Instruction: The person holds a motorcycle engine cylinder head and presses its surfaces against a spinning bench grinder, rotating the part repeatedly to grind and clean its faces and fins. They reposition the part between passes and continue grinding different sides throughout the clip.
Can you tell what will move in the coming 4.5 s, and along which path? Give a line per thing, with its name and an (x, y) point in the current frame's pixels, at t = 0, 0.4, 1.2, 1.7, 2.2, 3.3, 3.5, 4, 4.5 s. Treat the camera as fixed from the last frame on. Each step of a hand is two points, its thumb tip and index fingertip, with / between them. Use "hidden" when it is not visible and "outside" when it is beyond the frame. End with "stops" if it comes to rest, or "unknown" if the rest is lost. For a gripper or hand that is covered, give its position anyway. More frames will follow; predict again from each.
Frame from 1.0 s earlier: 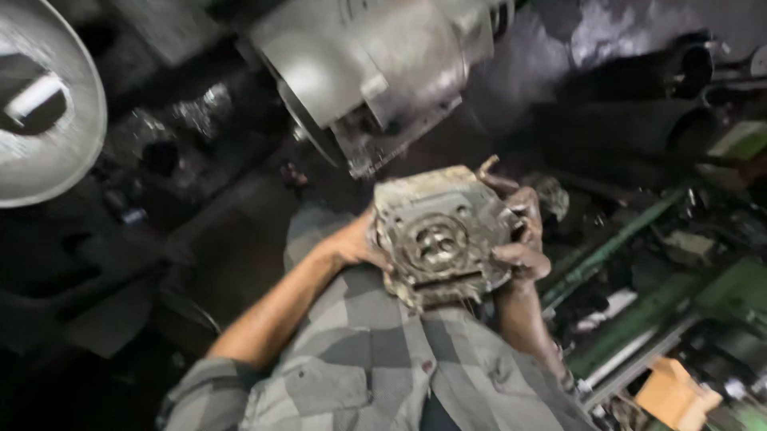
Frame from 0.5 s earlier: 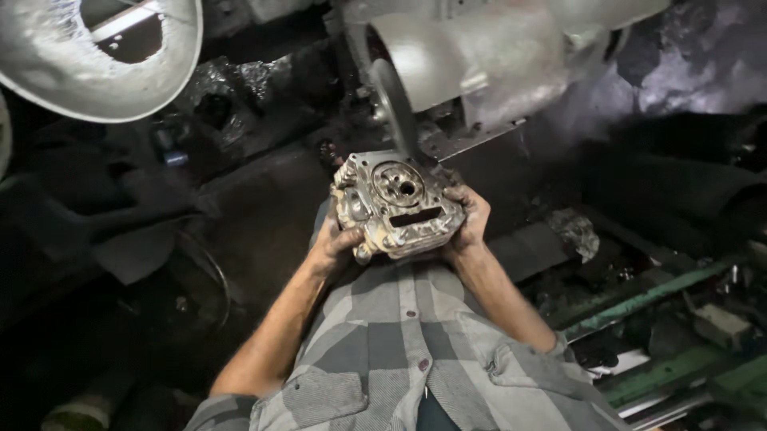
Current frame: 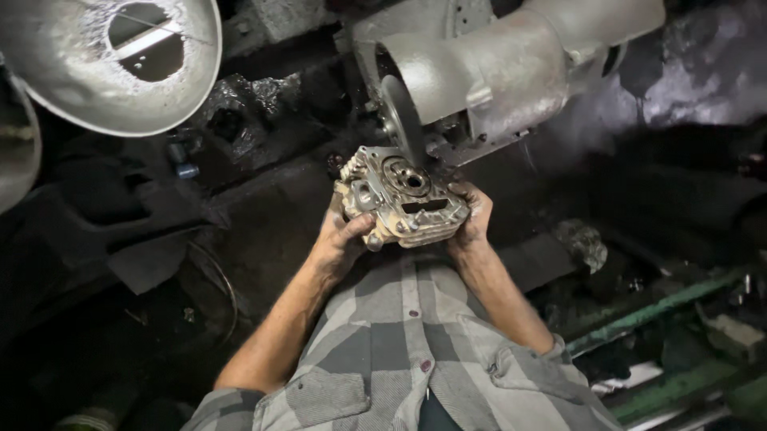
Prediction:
metal engine cylinder head: (401, 199) (414, 199) (466, 260) (404, 224) (401, 202) (444, 206) (455, 243) (504, 234) (434, 213)
left hand: (372, 221)/(362, 174) (383, 210)/(378, 173) (415, 225)/(453, 209) (375, 245)/(371, 184) (368, 192)/(373, 166) (405, 200)/(415, 177) (400, 246)/(448, 197) (449, 217)/(469, 207) (402, 224)/(398, 186)
right hand: (461, 205)/(443, 180) (467, 192)/(450, 177) (558, 227)/(513, 208) (467, 232)/(443, 183) (461, 198)/(433, 181) (501, 215)/(485, 187) (519, 249)/(529, 205) (542, 217)/(497, 191) (483, 201)/(465, 179)

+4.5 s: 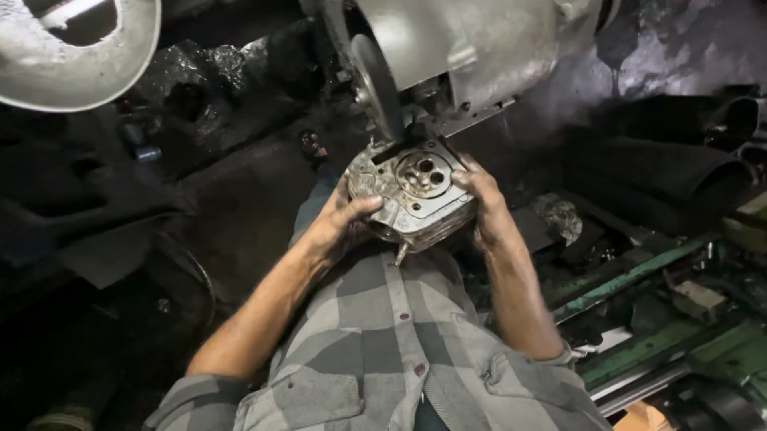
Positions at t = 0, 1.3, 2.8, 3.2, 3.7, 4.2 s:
metal engine cylinder head: (411, 192) (400, 165) (442, 232) (443, 236) (384, 191) (371, 173)
left hand: (378, 204)/(373, 163) (351, 147)/(367, 147) (378, 273)/(412, 229) (355, 232)/(412, 200) (345, 206)/(344, 159) (325, 167)/(337, 147)
right hand: (462, 177)/(443, 155) (454, 136)/(426, 143) (486, 284)/(518, 228) (533, 218)/(498, 191) (462, 162)/(441, 170) (449, 146)/(403, 140)

